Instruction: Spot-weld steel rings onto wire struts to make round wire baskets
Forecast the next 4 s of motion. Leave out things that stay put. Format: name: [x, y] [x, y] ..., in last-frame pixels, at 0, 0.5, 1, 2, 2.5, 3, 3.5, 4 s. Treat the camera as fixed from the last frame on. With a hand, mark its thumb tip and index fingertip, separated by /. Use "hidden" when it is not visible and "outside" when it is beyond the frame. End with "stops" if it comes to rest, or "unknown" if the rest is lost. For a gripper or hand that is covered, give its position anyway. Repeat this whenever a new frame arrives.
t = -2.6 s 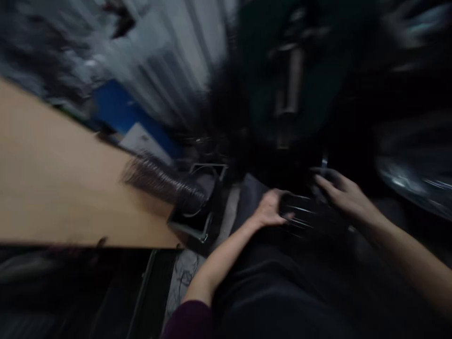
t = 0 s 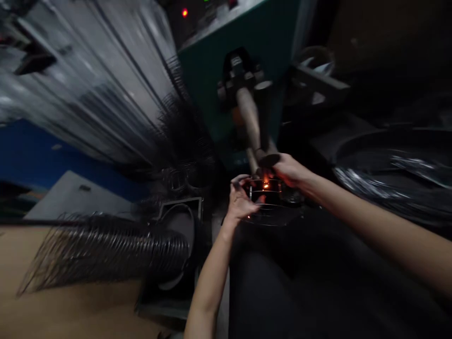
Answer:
round wire basket: [272, 200] [279, 199] [279, 199] [276, 203] [264, 202] [261, 200] [265, 202] [340, 284]
bent wire strut: hidden hidden [435, 166] [294, 146] [275, 168] [269, 175] [270, 168] hidden
left hand: [261, 199]/[245, 180] [227, 223]/[209, 213] [365, 227]/[373, 211] [259, 203]/[242, 172] [248, 200]/[227, 181] [243, 196]/[223, 177] [245, 196]/[228, 175] [293, 270]/[272, 225]

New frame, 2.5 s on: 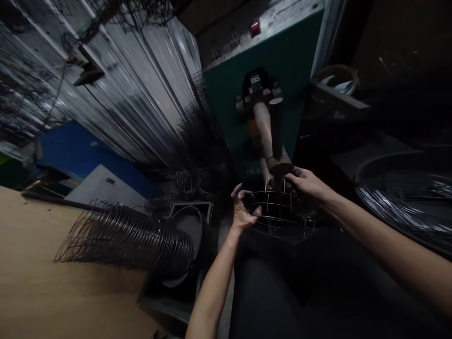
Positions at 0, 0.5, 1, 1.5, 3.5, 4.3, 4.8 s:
round wire basket: [277, 211] [274, 209] [279, 212] [352, 307] [317, 293] [289, 230] [282, 208]
left hand: [261, 207]/[242, 186] [256, 203]/[238, 182] [258, 203]/[243, 180] [300, 281]/[283, 233] [305, 295]/[309, 271] [290, 235]/[271, 215] [281, 215]/[262, 194]
right hand: [274, 169]/[278, 172] [269, 170]/[279, 174] [277, 160]/[282, 160] [376, 247]/[366, 239] [308, 283]/[311, 286] [282, 193]/[290, 192] [275, 178]/[285, 178]

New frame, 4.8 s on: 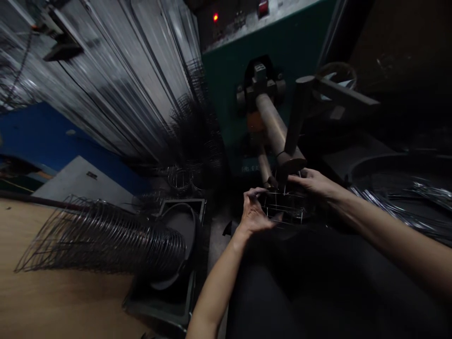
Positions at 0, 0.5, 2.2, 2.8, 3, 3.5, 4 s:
round wire basket: [284, 207] [283, 202] [292, 220] [342, 256] outside outside outside
left hand: [282, 214]/[263, 192] [277, 210]/[260, 184] [274, 236]/[267, 200] [317, 252]/[315, 260] [308, 242]/[303, 248] [299, 248]/[300, 254] [279, 229]/[283, 223]
right hand: [278, 176]/[288, 176] [278, 171]/[289, 173] [298, 154]/[308, 159] [422, 257]/[376, 224] [429, 268]/[367, 246] [368, 275]/[354, 265] [335, 233]/[302, 216]

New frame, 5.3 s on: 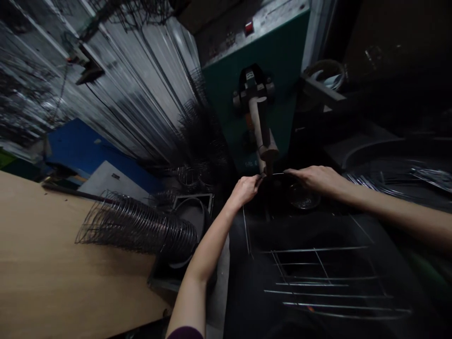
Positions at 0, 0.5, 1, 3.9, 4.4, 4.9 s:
round wire basket: [318, 264] [308, 260] [299, 253] [255, 193] [254, 194] [252, 196]
left hand: [261, 181]/[262, 183] [257, 181]/[258, 185] [257, 180]/[259, 183] [226, 198]/[233, 200] [226, 196]/[233, 199] [224, 192]/[231, 193]
right hand: [297, 179]/[281, 173] [292, 178]/[284, 176] [298, 182]/[297, 190] [276, 181]/[280, 184] [276, 185]/[277, 184] [276, 181]/[274, 180]

